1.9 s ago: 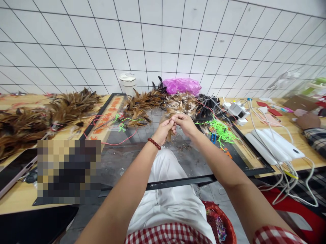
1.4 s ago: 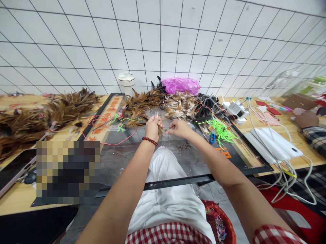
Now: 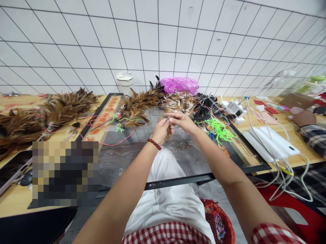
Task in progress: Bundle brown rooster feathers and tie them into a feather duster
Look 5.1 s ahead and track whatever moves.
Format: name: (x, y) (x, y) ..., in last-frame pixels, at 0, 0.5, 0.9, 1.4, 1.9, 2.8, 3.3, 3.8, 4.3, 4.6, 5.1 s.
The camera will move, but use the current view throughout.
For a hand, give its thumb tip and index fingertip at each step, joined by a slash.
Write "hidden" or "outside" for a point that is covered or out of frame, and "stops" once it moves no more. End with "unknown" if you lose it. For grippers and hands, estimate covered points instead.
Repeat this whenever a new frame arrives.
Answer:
small bundle of brown feathers: (169, 129) (169, 129) (172, 128) (166, 130) (163, 130) (167, 130) (165, 131) (168, 129) (176, 133) (169, 128) (170, 128)
short neon green string: hidden hidden hidden hidden (213, 110) (175, 122) (170, 124) (172, 123) (177, 128) (171, 124) (170, 118)
left hand: (172, 118)/(171, 124) (172, 117)/(174, 122) (175, 120)/(174, 125) (168, 118)/(168, 123) (165, 118)/(165, 122) (169, 120)/(168, 124) (167, 119)/(166, 122) (169, 125)/(169, 129) (182, 133)/(178, 138) (170, 126)/(169, 129) (173, 120)/(174, 126)
right hand: (170, 120)/(165, 116) (171, 117)/(172, 119) (169, 117)/(171, 121) (198, 124)/(196, 121) (213, 107)/(216, 101) (178, 128)/(177, 123) (184, 116)/(181, 112) (178, 125)/(175, 126) (176, 126)/(176, 129) (173, 128)/(172, 130) (182, 117)/(178, 115)

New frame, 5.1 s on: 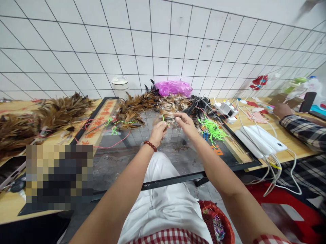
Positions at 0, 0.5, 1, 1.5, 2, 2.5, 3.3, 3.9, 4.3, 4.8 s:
short neon green string: (164, 120) (162, 119) (169, 125) (169, 125) (170, 126) (165, 124) (167, 124) (169, 125) (171, 123) (172, 125)
left hand: (167, 121)/(169, 127) (167, 122)/(166, 123) (168, 127)/(166, 131) (172, 127)/(172, 132) (171, 125)/(172, 131) (171, 125)/(170, 127) (165, 121)/(166, 122) (167, 124)/(167, 124) (168, 123)/(168, 124) (169, 121)/(166, 125)
right hand: (175, 118)/(172, 116) (169, 125)/(169, 126) (172, 122)/(174, 124) (171, 124)/(169, 123) (171, 125)/(172, 128) (171, 127)/(169, 127) (170, 121)/(168, 123) (169, 124)/(169, 126) (173, 120)/(174, 123) (175, 123)/(176, 124)

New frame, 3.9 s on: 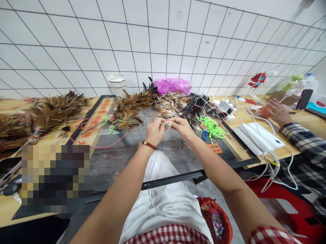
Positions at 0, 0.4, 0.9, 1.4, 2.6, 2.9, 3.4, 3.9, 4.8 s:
small bundle of brown feathers: (166, 127) (167, 126) (167, 129) (169, 131) (130, 125) (132, 123) stops
short neon green string: (168, 123) (170, 122) (171, 124) (170, 127) (135, 132) (126, 133) stops
thin bunch of brown feathers: hidden hidden hidden hidden hidden hidden (177, 121) (180, 117) (168, 123)
left hand: (166, 122)/(166, 123) (167, 122)/(167, 122) (168, 119)/(165, 124) (172, 121)/(175, 131) (140, 118)/(140, 119) (163, 118)/(162, 119) (165, 124)/(165, 123) (157, 117)/(157, 120) (168, 122)/(167, 123)
right hand: (168, 123)/(168, 124) (171, 118)/(173, 122) (174, 121)/(175, 122) (175, 119)/(174, 121) (177, 118)/(176, 117) (182, 120)/(179, 120) (178, 122)/(175, 121) (182, 119)/(179, 119) (170, 122)/(173, 122)

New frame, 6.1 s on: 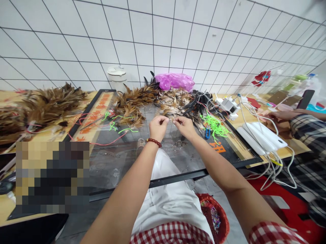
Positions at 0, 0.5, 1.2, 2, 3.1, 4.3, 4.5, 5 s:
thin bunch of brown feathers: (171, 121) (170, 121) (166, 122) (160, 124) (159, 123) stops
left hand: (168, 119)/(168, 119) (172, 119)/(169, 118) (165, 116)/(163, 116) (156, 112)/(157, 117) (156, 114)/(155, 118) stops
right hand: (173, 122)/(173, 124) (171, 120)/(172, 124) (179, 114)/(180, 117) (184, 120)/(183, 118) (169, 104)/(170, 98) (177, 123)/(169, 119) (176, 111)/(171, 108) (177, 105)/(175, 104)

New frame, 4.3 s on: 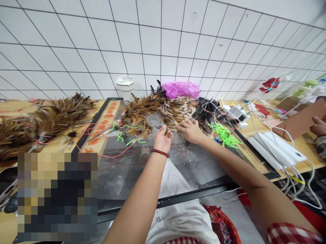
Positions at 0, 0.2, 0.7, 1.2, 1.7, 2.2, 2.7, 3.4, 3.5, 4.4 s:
thin bunch of brown feathers: (167, 132) (167, 132) (167, 132) (167, 132) (166, 132) (169, 134) (180, 133) (182, 133) (183, 134) (173, 135)
left hand: (167, 125)/(165, 127) (166, 125)/(165, 127) (166, 124)/(165, 127) (165, 124)/(164, 127) (164, 123)/(163, 127) (169, 123)/(167, 127) (181, 130)/(179, 132) (186, 133)/(183, 134) (187, 134)/(184, 135) (176, 127)/(174, 128)
right hand: (185, 132)/(176, 128) (184, 120)/(179, 117) (184, 113)/(182, 112) (181, 136)/(179, 129) (188, 126)/(186, 120) (189, 130)/(186, 129) (185, 132)/(179, 128) (185, 131)/(182, 128) (186, 132)/(182, 131) (182, 131)/(183, 134)

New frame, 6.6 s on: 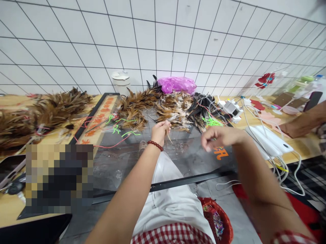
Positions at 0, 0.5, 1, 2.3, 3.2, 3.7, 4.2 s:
thin bunch of brown feathers: (169, 132) (168, 132) (171, 130) (172, 126) (174, 133) (164, 129) (160, 130)
left hand: (171, 122)/(170, 124) (170, 120)/(168, 123) (173, 124)/(174, 125) (174, 121)/(173, 123) (180, 126)/(178, 129) (166, 118)/(164, 121) (158, 116)/(158, 120)
right hand: (208, 155)/(208, 154) (190, 127)/(187, 128) (178, 125)/(172, 121) (182, 122)/(179, 120) (181, 120)/(180, 121) (184, 127)/(178, 126) (180, 113)/(175, 112)

